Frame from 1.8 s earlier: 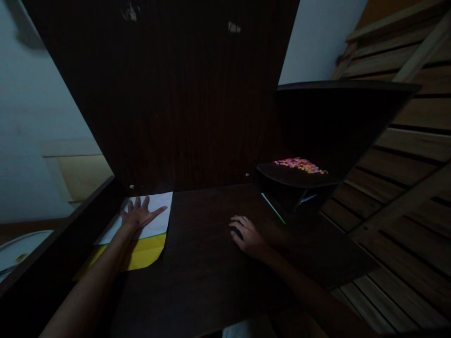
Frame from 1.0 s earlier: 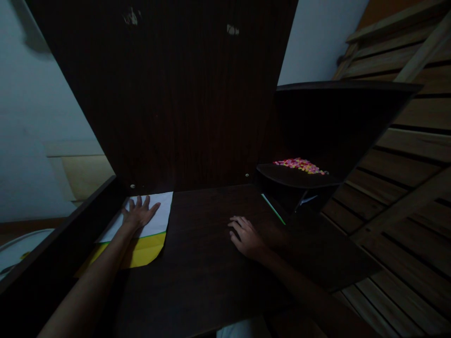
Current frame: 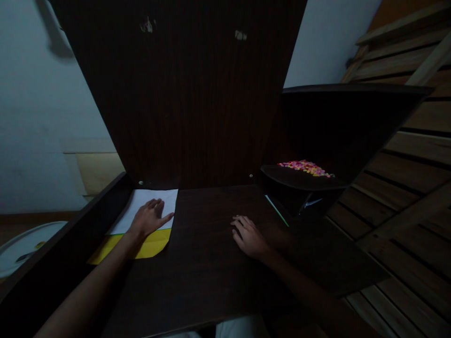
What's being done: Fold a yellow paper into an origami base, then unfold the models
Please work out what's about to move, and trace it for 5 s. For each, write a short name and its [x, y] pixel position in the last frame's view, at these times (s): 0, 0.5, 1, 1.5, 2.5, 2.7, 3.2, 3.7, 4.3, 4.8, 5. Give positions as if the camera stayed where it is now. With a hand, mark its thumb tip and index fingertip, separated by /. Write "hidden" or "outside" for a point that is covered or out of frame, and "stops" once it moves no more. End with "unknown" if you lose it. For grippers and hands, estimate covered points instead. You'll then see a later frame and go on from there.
left hand: [173, 214]/[167, 210] [175, 221]/[168, 210] [174, 223]/[170, 215] [180, 236]/[178, 221] [162, 252]/[161, 241] [161, 253]/[164, 246] [158, 249]/[161, 247] [158, 253]/[169, 238] [149, 258]/[140, 241] unknown

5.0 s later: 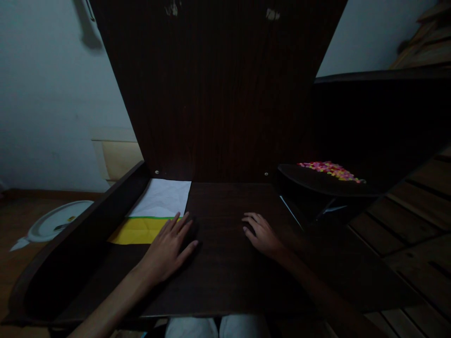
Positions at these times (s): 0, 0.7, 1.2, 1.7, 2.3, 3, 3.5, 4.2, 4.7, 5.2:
left hand: [195, 243]/[193, 222] [219, 227]/[219, 209] unknown
right hand: [246, 227]/[241, 222] [235, 223]/[230, 209] [233, 227]/[229, 211] unknown

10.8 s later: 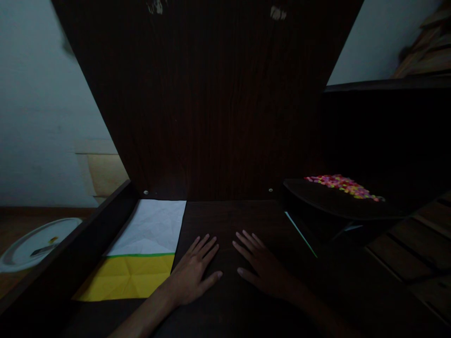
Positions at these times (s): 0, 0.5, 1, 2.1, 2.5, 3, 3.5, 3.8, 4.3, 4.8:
white square paper: [151, 225] [151, 225] [151, 225] [172, 228] [198, 236] [209, 236] [225, 237] stops
green square paper: [140, 254] [140, 254] [140, 254] [140, 232] [160, 233] [165, 219] [168, 228] [156, 221] [154, 221] [152, 226]
yellow square paper: [129, 276] [129, 276] [129, 276] [162, 283] [173, 289] [168, 286] [156, 280] [145, 278] [143, 277] [117, 269]
left hand: [218, 275]/[222, 247] [185, 234]/[187, 223] [178, 236]/[166, 217] [188, 240]/[184, 225] [196, 257]/[203, 239] [183, 238]/[183, 225] [181, 247]/[173, 225] [170, 244]/[162, 224] [170, 240]/[162, 222] [183, 250]/[187, 231]

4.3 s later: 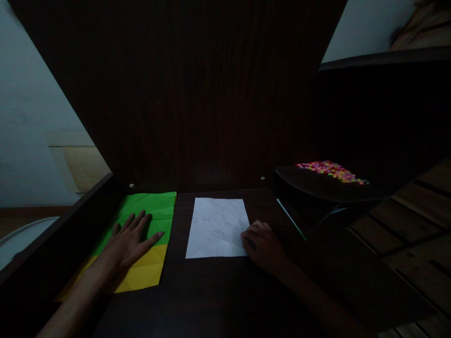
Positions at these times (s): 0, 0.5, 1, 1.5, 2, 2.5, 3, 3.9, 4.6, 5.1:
yellow square paper: [131, 272] [105, 269] stops
left hand: [159, 233]/[150, 215] [173, 243]/[177, 223] [176, 241]/[177, 225] [176, 236]/[179, 218] [175, 236]/[179, 220] [174, 236]/[179, 220] [175, 236]/[179, 221] [173, 236]/[177, 221] [173, 236]/[177, 221] [178, 223]/[181, 214]
right hand: [244, 236]/[243, 242] [243, 237]/[239, 233] [243, 234]/[238, 230] [244, 234]/[239, 228] [243, 234]/[238, 229] [239, 237]/[237, 230] [240, 236]/[237, 229] [241, 237]/[236, 231] [243, 233]/[237, 225] [248, 219]/[243, 212]

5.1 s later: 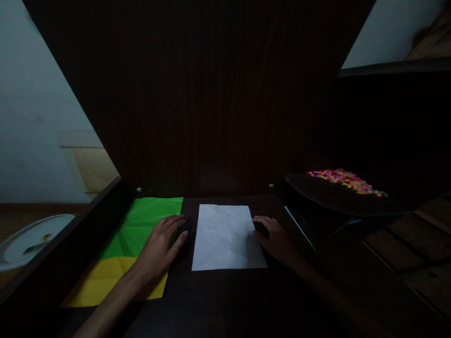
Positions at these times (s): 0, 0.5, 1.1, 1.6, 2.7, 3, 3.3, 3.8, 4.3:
white square paper: [227, 236] [225, 238] [227, 243] [226, 250] [221, 236] stops
left hand: [186, 233]/[188, 222] [203, 238]/[200, 230] [193, 231]/[191, 222] [205, 248]/[194, 222] [194, 235]/[188, 220] [198, 237]/[192, 227] [198, 238]/[194, 232] stops
right hand: [257, 231]/[251, 222] [251, 230]/[249, 221] [247, 241]/[246, 226] [247, 245]/[246, 228] [244, 234]/[241, 226] stops

